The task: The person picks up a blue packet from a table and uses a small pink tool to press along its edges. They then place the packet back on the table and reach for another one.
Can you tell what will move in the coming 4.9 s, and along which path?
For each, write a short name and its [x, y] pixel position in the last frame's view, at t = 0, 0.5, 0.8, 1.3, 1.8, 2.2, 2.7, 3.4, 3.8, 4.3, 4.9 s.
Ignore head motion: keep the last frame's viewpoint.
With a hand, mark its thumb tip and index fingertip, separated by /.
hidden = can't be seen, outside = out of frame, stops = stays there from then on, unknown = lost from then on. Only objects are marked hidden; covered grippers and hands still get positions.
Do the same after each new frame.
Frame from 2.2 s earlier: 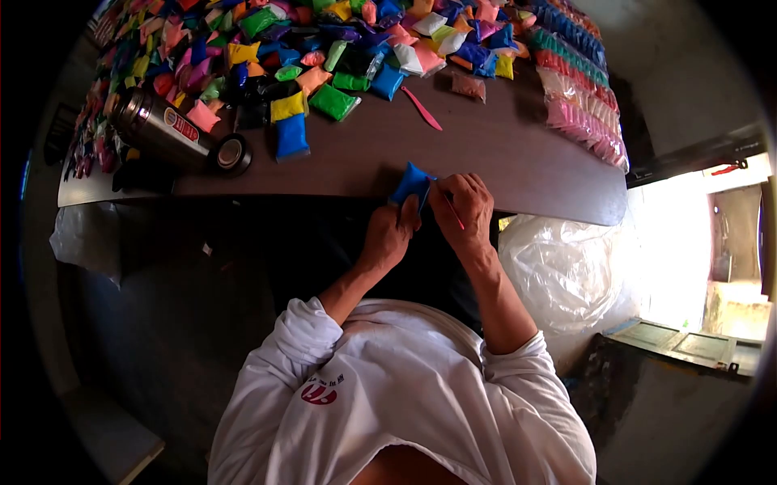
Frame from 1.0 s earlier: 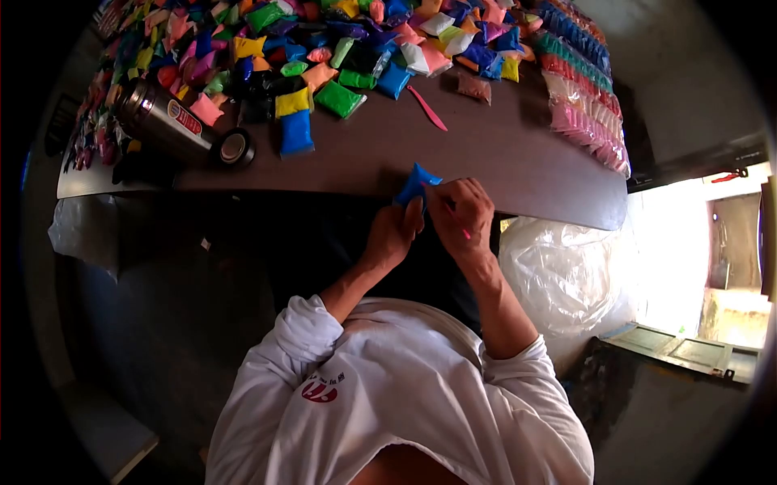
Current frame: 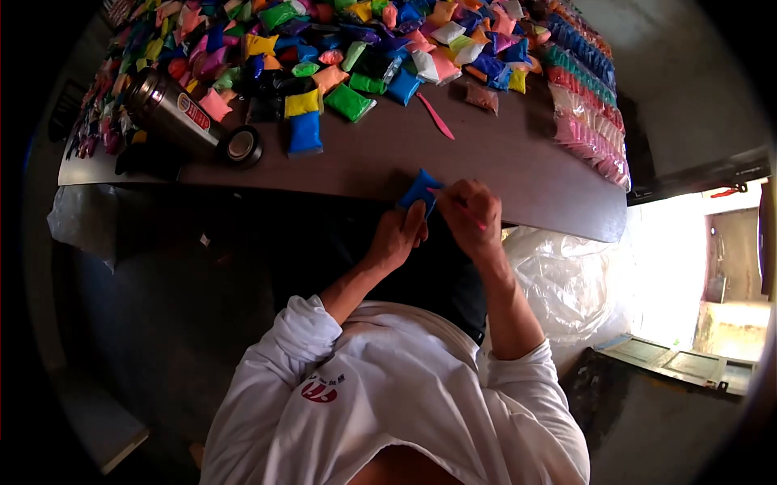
blue clay packet: [420, 192] [421, 190] [416, 195] [357, 203] [360, 206] [336, 206] [241, 223] [343, 193] [364, 218] [375, 229] [384, 229]
small pink plastic tool: [459, 207] [453, 215] [493, 206] [548, 185] [554, 168] stops
left hand: [423, 203]/[421, 237] [423, 202]/[422, 236] [413, 202]/[414, 237] [352, 211]/[361, 248] [355, 215]/[362, 252] [328, 216]/[340, 253] [226, 237]/[254, 278] [340, 210]/[357, 242] [363, 239]/[369, 257] [380, 248]/[377, 257] [387, 247]/[383, 257]
right hand: [444, 191]/[455, 198] [443, 197]/[452, 202] [474, 183]/[482, 190] [545, 170]/[546, 166] [571, 177]/[571, 152] unknown

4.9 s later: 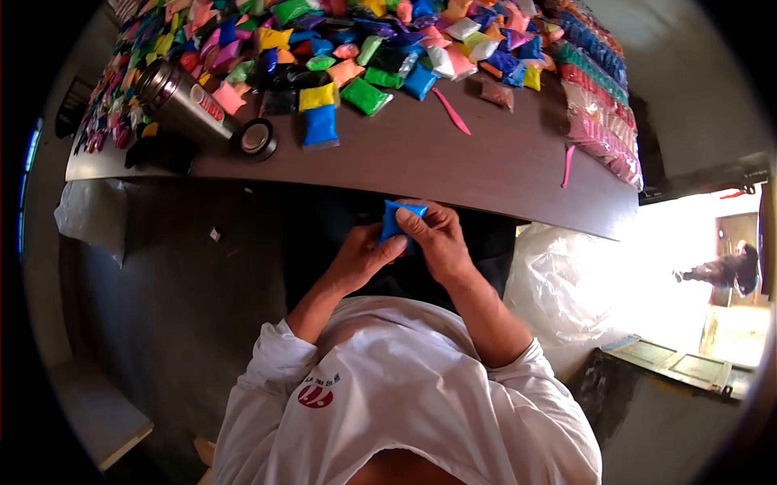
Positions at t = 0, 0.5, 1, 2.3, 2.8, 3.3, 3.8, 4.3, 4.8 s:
blue clay packet: [402, 222] [420, 225] [413, 207] [421, 195] [420, 198] [418, 196] [419, 196] [425, 201] [424, 206]
small pink plastic tool: [567, 166] [567, 166] [552, 151] [446, 178] [437, 172] [428, 167] [437, 172] [450, 191] [440, 198]
left hand: [404, 240]/[400, 251] [427, 231]/[413, 251] [422, 208]/[412, 233] [429, 201]/[421, 223] [428, 206]/[419, 226] [428, 204]/[418, 224] [428, 201]/[420, 224] [433, 211]/[425, 215] [433, 217]/[421, 221]
right hand: [406, 215]/[395, 211] [578, 169]/[583, 168] [557, 157]/[560, 156] [452, 181]/[458, 180] [446, 172]/[450, 171] [442, 167]/[445, 165] [443, 171]/[451, 172] [460, 198]/[461, 193] [441, 212]/[445, 212]

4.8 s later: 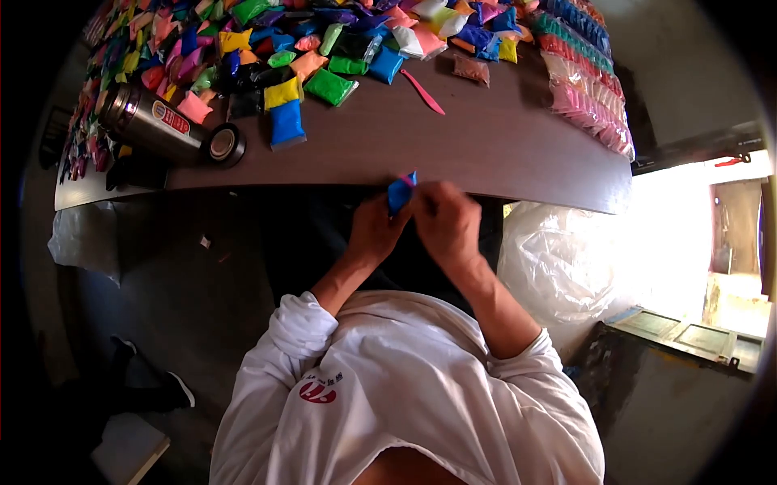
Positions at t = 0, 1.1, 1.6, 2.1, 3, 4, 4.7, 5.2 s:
blue clay packet: [401, 194] [398, 182] [397, 179] [396, 178] [399, 164] [401, 165] [413, 167] [414, 164]
small pink plastic tool: [414, 186] [415, 174] [419, 159] [407, 158] [413, 158] [421, 144] [435, 144] [445, 135]
left hand: [411, 205]/[400, 210] [410, 189]/[404, 217] [410, 189]/[403, 215] [404, 188]/[399, 213] [407, 173]/[407, 210] [405, 176]/[404, 213] [419, 201]/[413, 222] [400, 175]/[411, 210]
right hand: [417, 199]/[421, 200] [430, 171]/[433, 171] [430, 162]/[433, 159] [415, 161]/[419, 159] [426, 159]/[429, 155] [429, 145]/[434, 142] [434, 157]/[430, 145] [449, 147]/[447, 145]

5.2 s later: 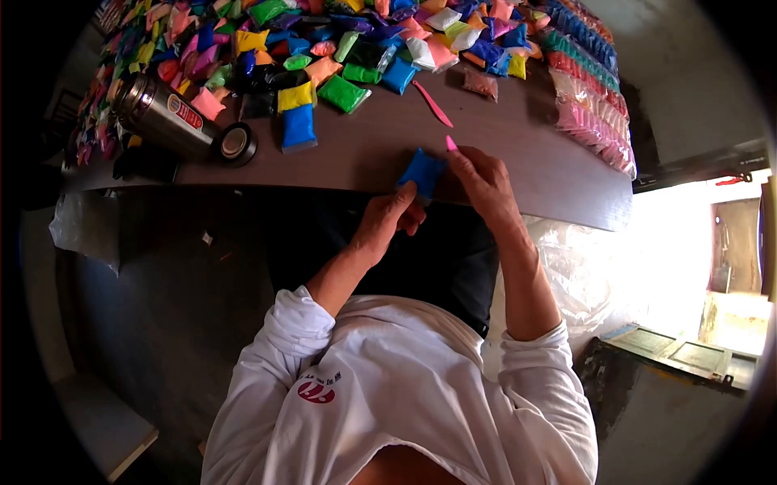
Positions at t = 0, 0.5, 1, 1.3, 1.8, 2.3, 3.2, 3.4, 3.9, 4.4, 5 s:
blue clay packet: [421, 175] [412, 177] [414, 176] [417, 177] [412, 177] [420, 177] [400, 170] [362, 157] [319, 137] [322, 128] [316, 120]
small pink plastic tool: [453, 148] [427, 165] [422, 178] [440, 164] [423, 171] [421, 176] [405, 156] [365, 139] [323, 123] [331, 131] [317, 115]
left hand: [408, 185]/[416, 219] [412, 184]/[423, 217] [421, 188]/[422, 221] [422, 191]/[421, 224] [421, 193]/[419, 227] [421, 190]/[420, 225] [406, 204]/[404, 235] [390, 208]/[387, 237] [367, 208]/[367, 231] stops
right hand: [456, 159]/[454, 157] [439, 168]/[438, 163] [436, 179]/[443, 179] [453, 168]/[457, 166] [437, 170]/[444, 168] [438, 166]/[443, 166] [400, 157]/[408, 150] [362, 143]/[368, 132] [318, 131]/[325, 113] [328, 138]/[336, 120] [316, 119]/[319, 98]

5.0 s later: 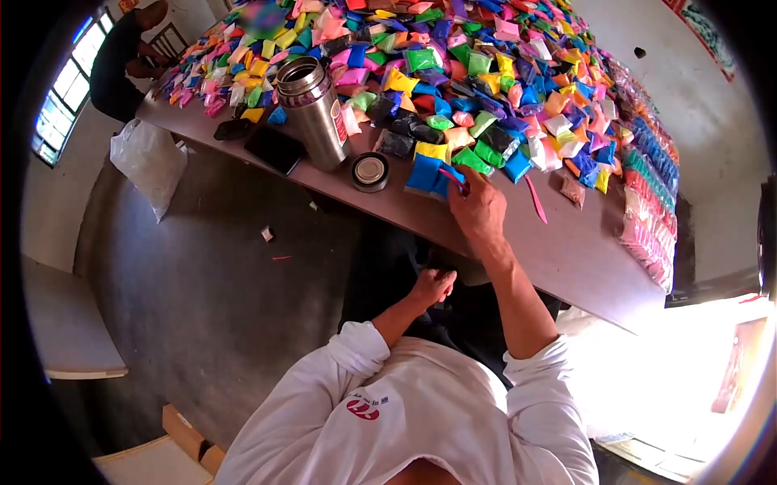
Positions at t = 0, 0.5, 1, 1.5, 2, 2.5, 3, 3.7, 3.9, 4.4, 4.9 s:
blue clay packet: [447, 182] [431, 184] [435, 186] [434, 193] stops
small pink plastic tool: [453, 179] [424, 181] [410, 179] [535, 168] [526, 175] [535, 166] [495, 156] [561, 189] [580, 200] [622, 227] [559, 291]
blue clay packet: [605, 153] [605, 153] [605, 153] [605, 153] [605, 153] [605, 153] [605, 153] [605, 153] [606, 153] [596, 216] [524, 302]
left hand: [454, 273]/[448, 292] [455, 273]/[449, 290] [455, 274]/[450, 289] [457, 274]/[449, 293] [456, 274]/[449, 293] [459, 278]/[451, 293] [458, 274]/[449, 289] [466, 266]/[457, 278] [460, 267]/[453, 276] [485, 285]/[475, 297] [523, 300]/[512, 315]
right hand: [453, 183]/[459, 166] [427, 187]/[433, 176] [417, 185]/[424, 179] [530, 172]/[533, 165] [516, 177]/[535, 162] [526, 169]/[540, 160] [491, 160]/[503, 140] [612, 158]/[618, 167] [605, 156]/[610, 164] [611, 226]/[609, 227] [545, 300]/[537, 296]

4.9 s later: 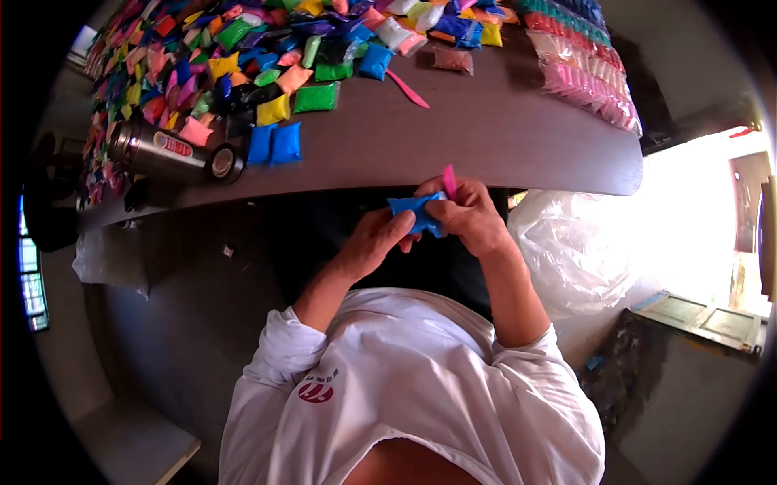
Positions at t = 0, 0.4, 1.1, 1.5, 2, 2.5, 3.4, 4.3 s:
small pink plastic tool: [450, 184] [431, 196] [412, 184] [325, 117] [320, 113] [331, 108] [327, 102] hidden
blue clay packet: [419, 213] [397, 199] [381, 191] [325, 145] [316, 141] [315, 140] [315, 141] [476, 23]
left hand: [406, 214]/[416, 233] [391, 204]/[400, 227] [374, 205]/[385, 226] [363, 215]/[363, 235] [366, 216]/[364, 235] [368, 217]/[366, 235] stops
right hand: [433, 204]/[424, 203] [410, 205]/[409, 210] [393, 191]/[392, 196] [323, 133]/[329, 120] [315, 127]/[320, 112] [331, 119]/[332, 112] [325, 123]/[329, 111] [499, 17]/[503, 24]

